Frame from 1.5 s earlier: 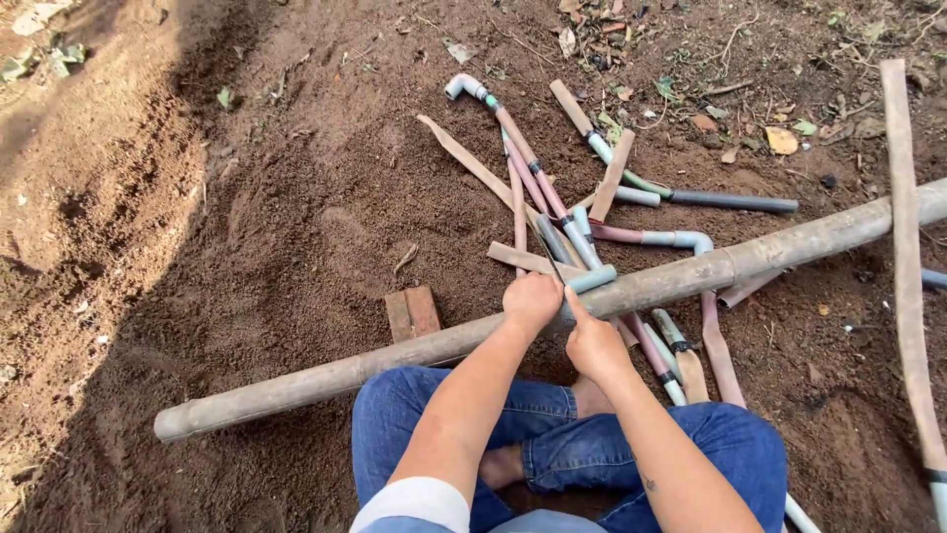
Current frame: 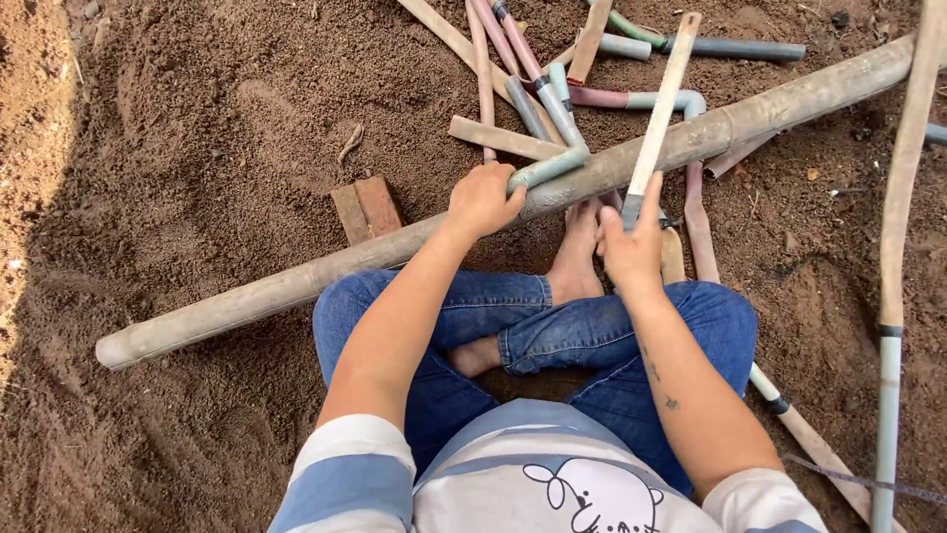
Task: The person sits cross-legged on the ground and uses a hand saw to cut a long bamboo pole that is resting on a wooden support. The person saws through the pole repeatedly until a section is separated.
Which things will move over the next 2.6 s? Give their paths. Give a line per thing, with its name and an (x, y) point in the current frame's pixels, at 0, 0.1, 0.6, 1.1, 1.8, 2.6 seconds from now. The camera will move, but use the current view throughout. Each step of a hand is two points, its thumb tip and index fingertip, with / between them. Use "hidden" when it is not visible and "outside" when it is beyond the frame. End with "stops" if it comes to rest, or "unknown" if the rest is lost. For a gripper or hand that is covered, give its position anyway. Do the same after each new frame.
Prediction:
hand saw with black handle: (658, 126) (667, 131) (624, 111) (552, 114) (624, 97) (670, 97)
short gray-green PVC pipe: (542, 172) (553, 181) (579, 192) (550, 207) (589, 192) (590, 194)
left hand: (517, 190)/(508, 178) (523, 203)/(519, 183) (551, 226)/(544, 202) (550, 241)/(535, 231) (558, 237)/(547, 223) (564, 230)/(551, 220)
right hand: (613, 209)/(660, 173) (618, 193)/(668, 170) (586, 175)/(613, 149) (538, 216)/(569, 144) (580, 171)/(597, 135) (593, 169)/(613, 148)

